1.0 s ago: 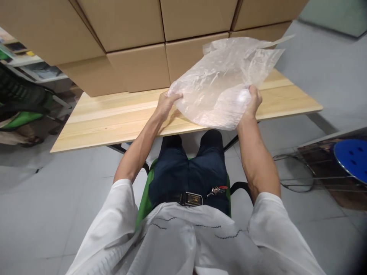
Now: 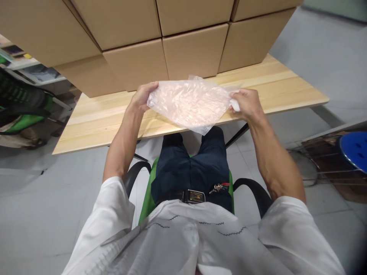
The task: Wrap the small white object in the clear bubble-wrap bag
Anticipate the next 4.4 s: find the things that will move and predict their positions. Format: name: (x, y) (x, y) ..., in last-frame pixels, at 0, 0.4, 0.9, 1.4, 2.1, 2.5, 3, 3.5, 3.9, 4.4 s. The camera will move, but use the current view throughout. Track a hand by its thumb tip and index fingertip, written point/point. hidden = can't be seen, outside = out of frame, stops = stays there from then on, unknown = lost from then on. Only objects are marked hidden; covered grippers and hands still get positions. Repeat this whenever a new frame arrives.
clear bubble-wrap bag: (192, 103) (193, 94) (198, 106) (202, 105) (200, 108) (201, 108) (206, 103) (207, 99) (204, 99) (207, 99)
small white oval object: (235, 105) (246, 96) (242, 102) (188, 106) (194, 111) (195, 112) (196, 115) stops
left hand: (161, 77)/(160, 85) (163, 71)/(154, 76) (162, 97)/(159, 97) (165, 102)/(162, 103) (160, 104)/(156, 103) (185, 135)/(187, 121) (188, 120)/(190, 119) (194, 112)/(190, 115) (195, 111)/(190, 114) (195, 108)/(196, 108)
right hand: (225, 92)/(230, 99) (235, 88)/(233, 98) (236, 102)/(236, 103) (186, 110)/(185, 103) (194, 103)/(189, 102) (195, 108)/(189, 109) (196, 111)/(194, 116) (196, 112)/(205, 116) (218, 97)/(210, 102) (197, 121)/(195, 113)

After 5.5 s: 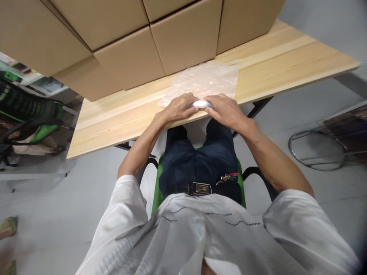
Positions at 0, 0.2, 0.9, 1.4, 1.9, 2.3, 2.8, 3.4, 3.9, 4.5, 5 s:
left hand: (198, 109)/(198, 107) (197, 103)/(197, 102) (196, 96)/(195, 99) (196, 96)/(198, 99) (196, 96)/(198, 98) (182, 98)/(185, 96) (182, 92)/(181, 86) (202, 108)/(206, 88) (204, 109)/(206, 100) (203, 112)/(207, 103) (204, 113)/(207, 105)
right hand: (201, 108)/(200, 104) (202, 102)/(205, 103) (212, 93)/(211, 94) (221, 91)/(219, 91) (194, 106)/(192, 96) (196, 105)/(194, 98) (198, 106)/(195, 99) (202, 105)/(196, 90) (205, 98)/(201, 80) (207, 96)/(202, 91) (208, 100)/(200, 94)

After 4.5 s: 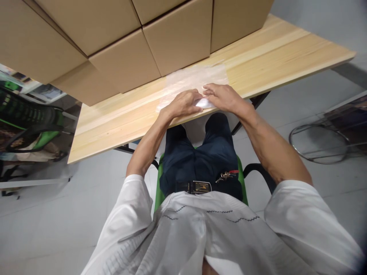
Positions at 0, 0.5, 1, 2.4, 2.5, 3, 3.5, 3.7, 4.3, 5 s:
small white oval object: (202, 103) (202, 104) (200, 104) (198, 97) (197, 97) (197, 98) (200, 98) stops
left hand: (199, 111)/(203, 102) (200, 112)/(204, 103) (203, 109)/(202, 106) (188, 98)/(185, 100) (186, 99)/(184, 99) (178, 101)/(184, 99) (192, 104)/(194, 94) (198, 106)/(203, 101) (196, 105)/(202, 101) (196, 99)/(196, 96)
right hand: (203, 95)/(198, 90) (203, 99)/(196, 93) (207, 109)/(197, 102) (211, 91)/(208, 94) (212, 91)/(209, 93) (210, 90)/(207, 92) (207, 89)/(206, 93) (206, 88)/(207, 91) (221, 78)/(221, 82) (203, 95)/(201, 95)

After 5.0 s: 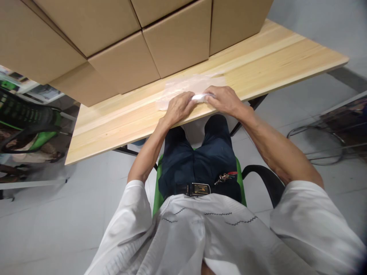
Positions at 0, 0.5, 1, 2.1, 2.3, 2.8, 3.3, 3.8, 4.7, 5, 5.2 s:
clear bubble-wrap bag: (193, 90) (196, 90) (196, 91) (195, 92) (198, 93) (197, 92) (197, 91) (196, 92) (185, 92) (192, 91) (189, 92)
left hand: (195, 100)/(195, 98) (192, 91)/(190, 96) (194, 92)/(195, 95) (177, 92)/(173, 85) (197, 105)/(193, 90) (195, 105)/(194, 100) (195, 104)/(196, 100) (190, 95)/(187, 102) (157, 96)/(159, 98) (191, 98)/(193, 88) (198, 101)/(203, 93)
right hand: (202, 97)/(200, 96) (209, 93)/(208, 95) (201, 99)/(196, 92) (199, 107)/(191, 98) (197, 106)/(192, 99) (193, 107)/(193, 96) (195, 103)/(197, 99) (201, 95)/(206, 95) (206, 88)/(209, 91) (206, 87)/(209, 89) (205, 89)/(206, 91)

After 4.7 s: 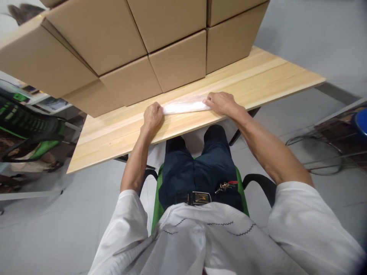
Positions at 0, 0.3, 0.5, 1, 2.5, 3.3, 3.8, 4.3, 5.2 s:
clear bubble-wrap bag: (185, 105) (192, 104) (189, 105) (192, 108) (195, 109) (196, 104) (201, 105) (199, 107) (199, 108)
left hand: (160, 108)/(162, 110) (191, 110)/(193, 102) (198, 112)/(202, 106) (194, 116)/(198, 108) unknown
right hand: (205, 101)/(208, 104) (205, 101)/(208, 102) (204, 102)/(205, 104) (207, 98)/(204, 97) (200, 109)/(202, 111) (206, 101)/(209, 103) (224, 97)/(227, 100) (194, 112)/(195, 102) (196, 111)/(198, 105)

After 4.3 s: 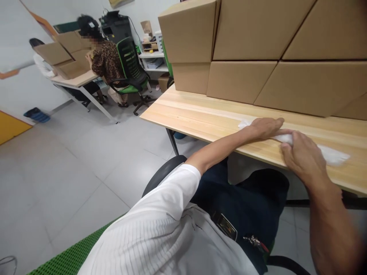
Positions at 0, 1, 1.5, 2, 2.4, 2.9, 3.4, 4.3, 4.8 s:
clear bubble-wrap bag: (290, 140) (287, 140) (287, 141) (286, 139) (287, 134) (281, 125) (279, 130) (282, 132) (283, 131)
small white oval object: (286, 139) (287, 141) (288, 141) (287, 140) (291, 135) (282, 124) (281, 122) (285, 125) (288, 123)
right hand: (280, 140)/(287, 132) (282, 141)/(284, 136) (282, 141)/(288, 133) (280, 139)/(281, 138) (286, 140)/(295, 136) (271, 131)/(282, 119) (290, 126)/(275, 127) (305, 127)/(291, 129) (308, 128)/(293, 125)

